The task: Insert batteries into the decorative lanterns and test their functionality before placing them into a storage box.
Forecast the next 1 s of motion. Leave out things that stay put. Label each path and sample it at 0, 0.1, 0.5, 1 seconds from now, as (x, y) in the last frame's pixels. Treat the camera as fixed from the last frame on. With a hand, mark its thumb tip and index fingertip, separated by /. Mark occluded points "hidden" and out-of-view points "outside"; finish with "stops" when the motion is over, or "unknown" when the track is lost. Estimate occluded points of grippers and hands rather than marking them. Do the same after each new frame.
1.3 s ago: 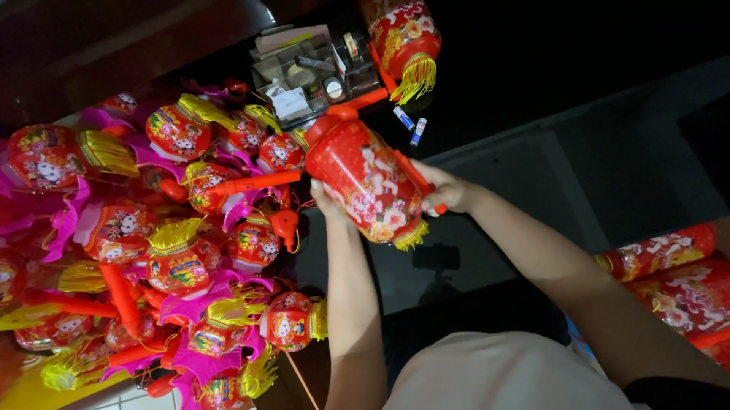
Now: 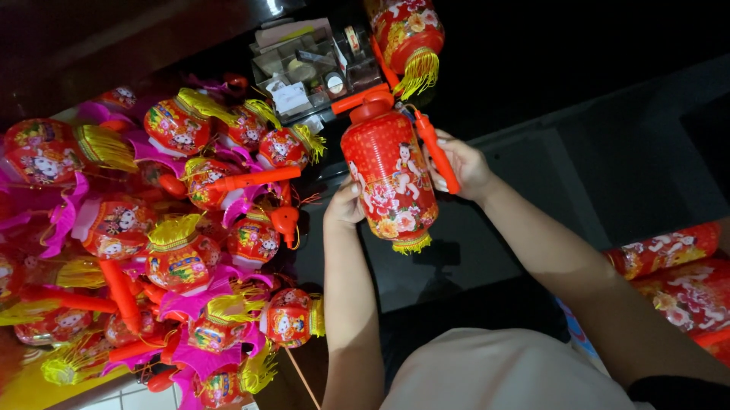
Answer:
red cylindrical lantern with handle and yellow tassel: (389, 173) (388, 172) (412, 175) (424, 212)
left hand: (362, 186)/(380, 159) (366, 186)/(378, 154) (416, 227)/(374, 149) (424, 206)/(410, 194)
right hand: (439, 143)/(422, 133) (435, 152)/(420, 134) (447, 174)/(444, 122) (440, 221)/(442, 174)

